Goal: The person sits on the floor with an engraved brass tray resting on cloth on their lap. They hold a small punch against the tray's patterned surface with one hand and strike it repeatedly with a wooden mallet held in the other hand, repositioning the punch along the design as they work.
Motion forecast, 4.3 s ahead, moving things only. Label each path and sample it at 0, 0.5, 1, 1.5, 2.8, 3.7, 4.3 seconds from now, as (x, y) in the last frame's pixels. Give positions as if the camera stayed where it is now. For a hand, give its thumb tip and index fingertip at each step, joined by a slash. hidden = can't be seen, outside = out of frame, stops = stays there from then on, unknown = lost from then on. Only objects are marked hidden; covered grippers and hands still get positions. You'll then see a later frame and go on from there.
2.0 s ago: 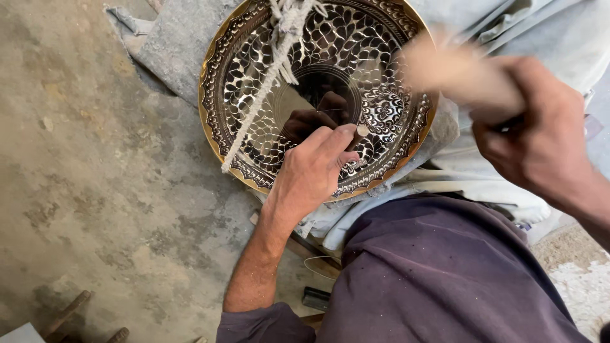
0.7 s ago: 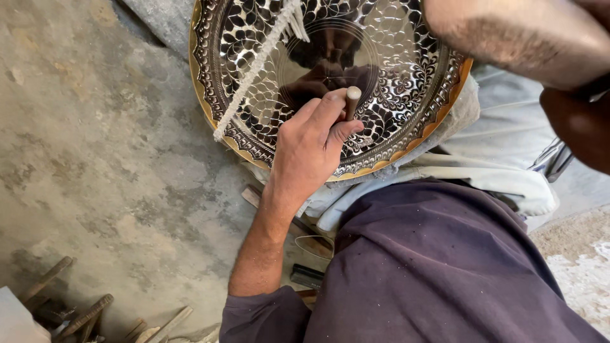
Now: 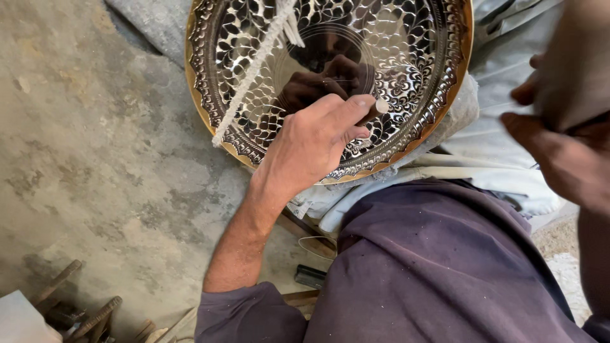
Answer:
wooden mallet stick: (575, 71) (560, 82) (470, 111) (481, 108) (484, 108) (582, 86) (547, 84)
small engraving punch: (374, 111) (377, 111) (369, 122) (380, 117) (386, 113) (286, 132) (272, 225)
left hand: (352, 127)/(370, 99) (352, 128)/(373, 101) (355, 130)/(375, 105) (353, 133)/(374, 105) (356, 119)/(378, 105) (309, 135)/(297, 125) (294, 218)/(272, 213)
right hand: (509, 119)/(529, 75) (500, 121)/(529, 78) (518, 127)/(507, 94) (503, 143)/(513, 97) (528, 127)/(515, 83) (533, 135)/(564, 108) (520, 114)/(543, 88)

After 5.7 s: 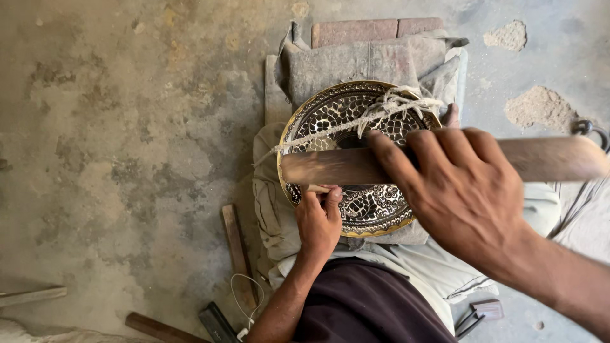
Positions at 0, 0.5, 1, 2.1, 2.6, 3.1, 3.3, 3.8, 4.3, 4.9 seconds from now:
wooden mallet stick: (443, 160) (436, 150) (430, 151) (370, 167) (384, 164) (424, 200) (444, 201) (468, 233) (459, 243) (446, 240)
small engraving punch: (319, 189) (322, 196) hidden hidden hidden hidden (350, 171) (377, 184) (378, 181) (383, 190)
left hand: (339, 188)/(325, 187) (337, 190)/(326, 188) (337, 191)/(326, 186) (337, 191)/(327, 187) (337, 190)/(329, 191) (331, 183)/(322, 171) (353, 183)/(357, 164) (354, 186)/(379, 182) (366, 184)/(382, 178) (359, 183)/(389, 184)
right hand: (412, 165)/(381, 130) (379, 171)/(364, 135) (378, 169)/(359, 136) (381, 170)/(357, 136) (377, 175)/(351, 136) (426, 197)/(418, 170) (445, 233)/(461, 204) (441, 249)/(467, 229) (431, 262)/(455, 249) (431, 262)/(451, 237)

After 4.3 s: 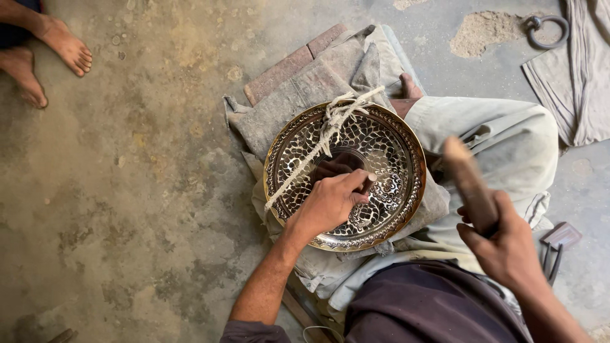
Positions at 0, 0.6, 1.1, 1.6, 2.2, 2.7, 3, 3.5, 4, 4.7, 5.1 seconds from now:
wooden mallet stick: (477, 195) (463, 199) (462, 209) (464, 214) (474, 197) (464, 201) (464, 202) (476, 197) (487, 178) (552, 216) (440, 163)
small engraving punch: (368, 182) (377, 187) (373, 191) (378, 190) (379, 190) (381, 190) (383, 190) (379, 183) (383, 181) (274, 231) (279, 267)
left hand: (360, 191)/(370, 178) (354, 192)/(379, 179) (356, 196)/(379, 182) (357, 195)/(376, 185) (359, 195)/(379, 183) (359, 193)/(383, 183) (359, 196)/(382, 183) (360, 188)/(382, 176) (361, 188)/(383, 176) (295, 227)/(281, 222) (292, 266)/(277, 260)
right hand: (462, 227)/(477, 203) (462, 226)/(466, 193) (466, 225)/(460, 192) (466, 227)/(466, 195) (453, 220)/(469, 197) (463, 221)/(476, 193) (466, 222)/(473, 196) (480, 217)/(485, 186) (466, 208)/(477, 179) (537, 210)/(543, 199) (393, 180)/(403, 167)

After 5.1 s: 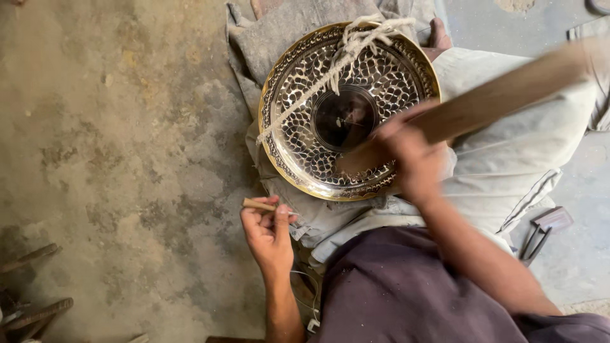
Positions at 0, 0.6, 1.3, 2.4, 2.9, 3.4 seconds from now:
wooden mallet stick: (462, 112) (487, 132) (550, 165) (554, 160) (570, 115) (522, 16)
small engraving punch: (266, 207) (258, 221) (389, 198) (330, 166) (377, 104) (384, 98)
left hand: (280, 208)/(265, 200) (276, 220)/(259, 212) (385, 209)/(387, 192) (349, 170)/(336, 161) (389, 117)/(381, 96) (397, 114)/(387, 91)
right hand: (405, 126)/(419, 114) (433, 170)/(443, 150) (517, 159)/(516, 163) (521, 158)/(521, 157) (524, 148)/(547, 130) (515, 76)/(548, 1)

